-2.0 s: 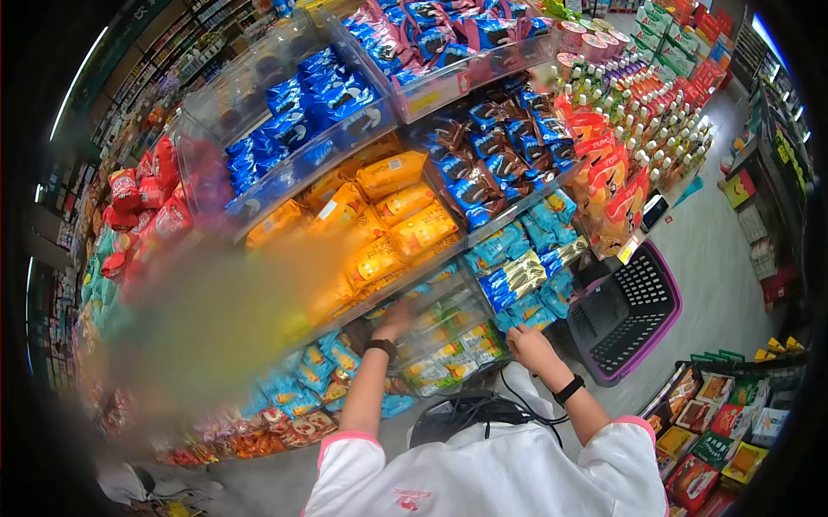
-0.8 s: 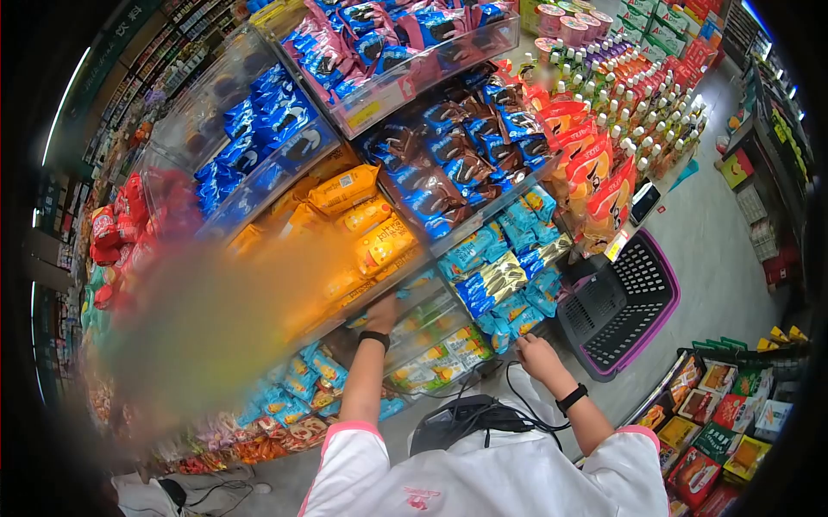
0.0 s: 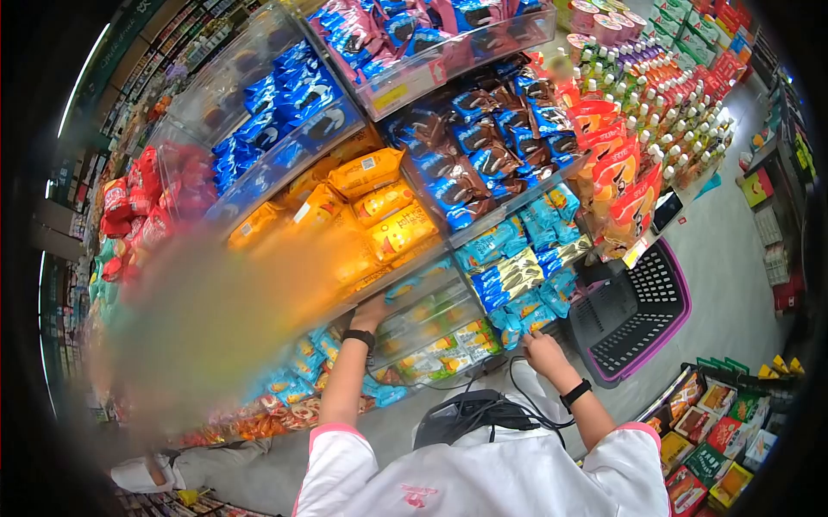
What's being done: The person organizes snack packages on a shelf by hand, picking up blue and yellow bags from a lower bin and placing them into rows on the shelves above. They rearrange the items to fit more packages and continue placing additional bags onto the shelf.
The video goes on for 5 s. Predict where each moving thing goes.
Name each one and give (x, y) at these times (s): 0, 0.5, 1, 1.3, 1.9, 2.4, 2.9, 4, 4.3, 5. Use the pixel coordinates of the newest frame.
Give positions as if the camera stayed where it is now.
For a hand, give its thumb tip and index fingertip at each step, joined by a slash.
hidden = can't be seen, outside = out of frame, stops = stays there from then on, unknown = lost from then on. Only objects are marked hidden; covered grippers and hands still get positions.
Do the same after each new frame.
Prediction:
light blue snack bag: hidden (407, 286) (409, 289) (414, 290) (409, 308) (387, 295) (377, 294) hidden hidden hidden
left hand: (400, 302)/(386, 277) (391, 296)/(374, 277) (390, 295)/(381, 273) (402, 291)/(403, 270) (412, 320)/(402, 300) (377, 312)/(367, 306) (378, 310)/(372, 306) (351, 369)/(347, 359) (303, 394)/(299, 384) (218, 324)/(224, 301)

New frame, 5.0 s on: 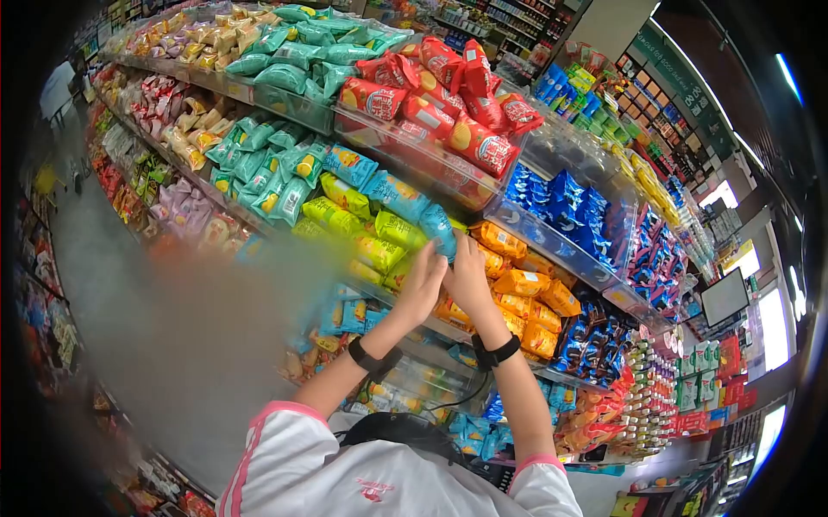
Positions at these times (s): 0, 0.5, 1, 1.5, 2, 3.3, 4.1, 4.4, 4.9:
light blue snack bag: (439, 230) (436, 229) (444, 234) (429, 365) (434, 365) hidden hidden (447, 354) (448, 354)
left hand: (444, 259)/(435, 240) (441, 262)/(426, 243) (440, 268)/(432, 244) (442, 385)/(438, 365) (440, 375)/(434, 364) (410, 333)/(414, 337) (440, 341)/(434, 346) (443, 345)/(437, 352) (444, 341)/(433, 343)
right hand: (445, 258)/(456, 230) (436, 248)/(458, 233) (440, 256)/(462, 228) (436, 386)/(447, 357) (436, 382)/(436, 359) (446, 350)/(447, 348) (436, 352)/(441, 342) (453, 355)/(459, 343) (463, 354)/(465, 345)

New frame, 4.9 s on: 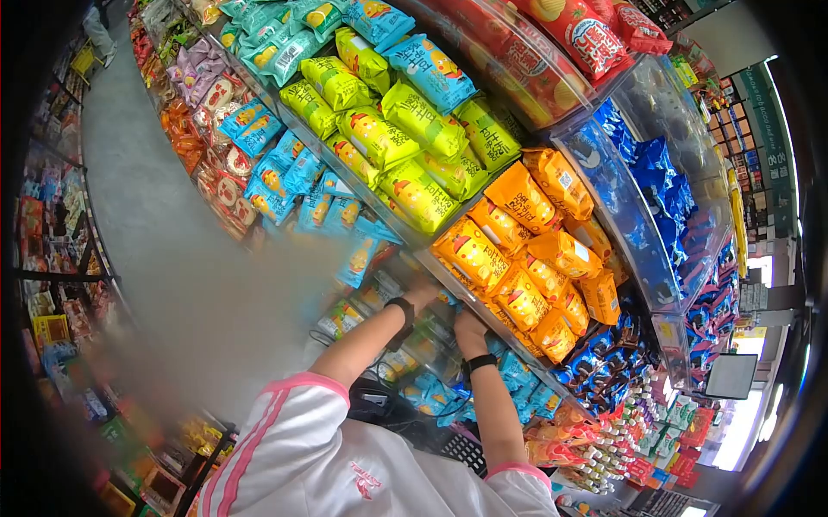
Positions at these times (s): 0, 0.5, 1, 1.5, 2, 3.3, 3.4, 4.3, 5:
light blue snack bag: (446, 297) (444, 297) (444, 297) (446, 297) (443, 294) (400, 269) (401, 266) (406, 273) (406, 273)
left hand: (446, 282)/(434, 278) (446, 284)/(435, 277) (442, 281)/(437, 277) (443, 280)/(442, 274) (429, 288)/(428, 287) (405, 276)/(406, 275) (404, 276)/(405, 275) (430, 310)/(427, 313) (408, 299)/(407, 301)
right hand: (461, 306)/(467, 296) (453, 305)/(454, 300) (447, 302)/(455, 292) (448, 302)/(459, 295) (457, 314)/(467, 302) (397, 293)/(393, 279) (407, 294)/(404, 282) (461, 303)/(473, 296) (411, 319)/(415, 298)

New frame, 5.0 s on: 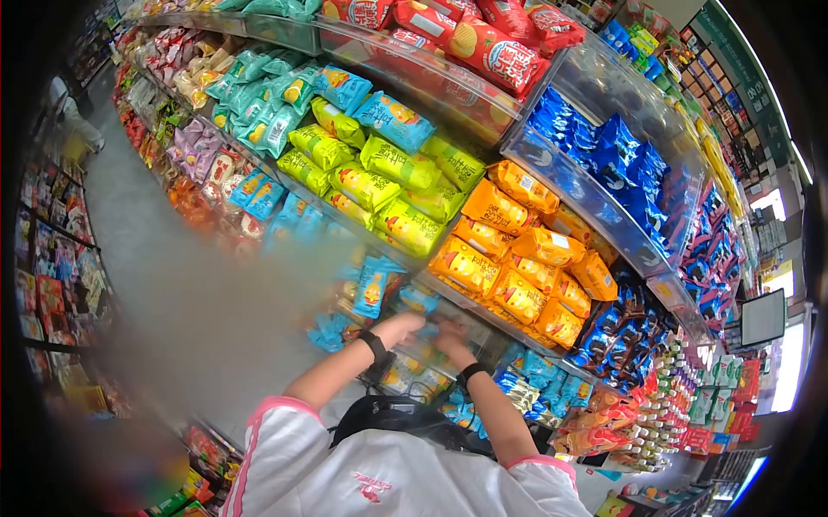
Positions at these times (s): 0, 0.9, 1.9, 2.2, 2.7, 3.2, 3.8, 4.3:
light blue snack bag: (393, 120) (393, 120) (393, 120) (401, 121) (405, 125) (419, 186) (430, 433) (372, 503)
left hand: (423, 320)/(424, 323) (421, 329)/(423, 320) (373, 150)/(371, 118) (397, 137)/(381, 101) (400, 118)/(379, 90) (414, 207)/(413, 162) (447, 485)/(435, 431) outside
right hand: (432, 340)/(433, 320) (412, 328)/(423, 317) (413, 172)/(426, 151) (411, 151)/(432, 120) (407, 154)/(419, 130) (391, 335)/(384, 317) (489, 467)/(498, 448) outside

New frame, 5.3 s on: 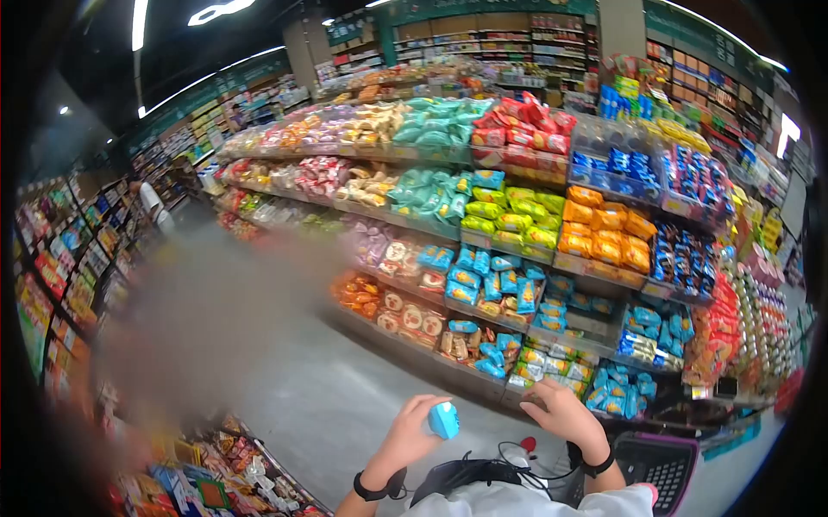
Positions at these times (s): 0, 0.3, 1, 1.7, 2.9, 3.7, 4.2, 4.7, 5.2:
light blue snack bag: (442, 420) (469, 422) (501, 381) (568, 303) (557, 304) stops
left hand: (451, 432)/(449, 402) (473, 441)/(467, 408) (499, 392)/(488, 360) (567, 302)/(558, 285) (567, 299)/(561, 296) (491, 262)/(485, 261) (496, 269)/(489, 261) (497, 279)/(490, 269) (494, 284)/(491, 274)
right hand: (526, 409)/(530, 399) (493, 420)/(493, 404) (521, 385)/(521, 373) (577, 307)/(582, 301) (565, 297)/(567, 294) (528, 287)/(527, 289) (508, 275)/(523, 272) stops

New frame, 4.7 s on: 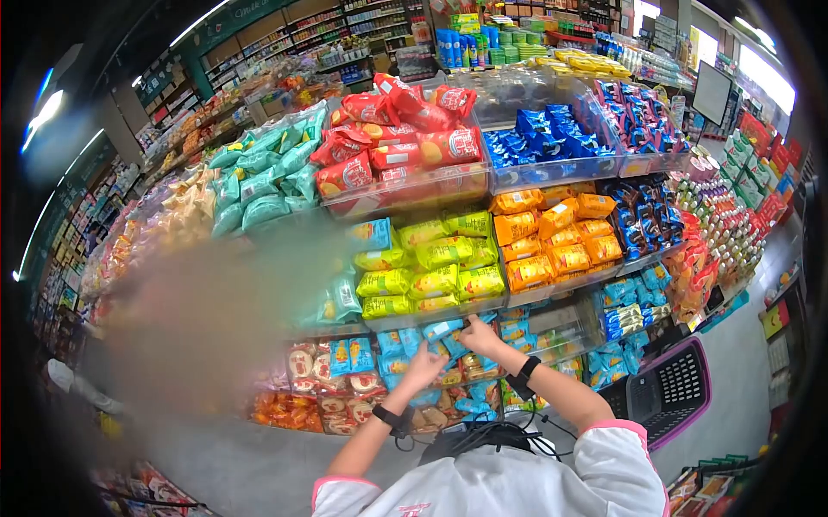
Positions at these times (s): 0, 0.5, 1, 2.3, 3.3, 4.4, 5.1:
light blue snack bag: (442, 330) (457, 345) (491, 350) (516, 325) (521, 322) (535, 322) (535, 322)
left hand: (446, 358)/(426, 341) (447, 368)/(433, 352) (473, 364)/(464, 349) (526, 334)/(505, 335) (518, 340)/(507, 340) (479, 327)/(471, 323) (476, 343)/(480, 345)
right hand: (461, 337)/(465, 324) (469, 354)/(482, 338) (503, 354)/(507, 343) (525, 327)/(528, 314) (528, 326)/(539, 304) (497, 340)/(492, 324) (526, 368)/(516, 360)

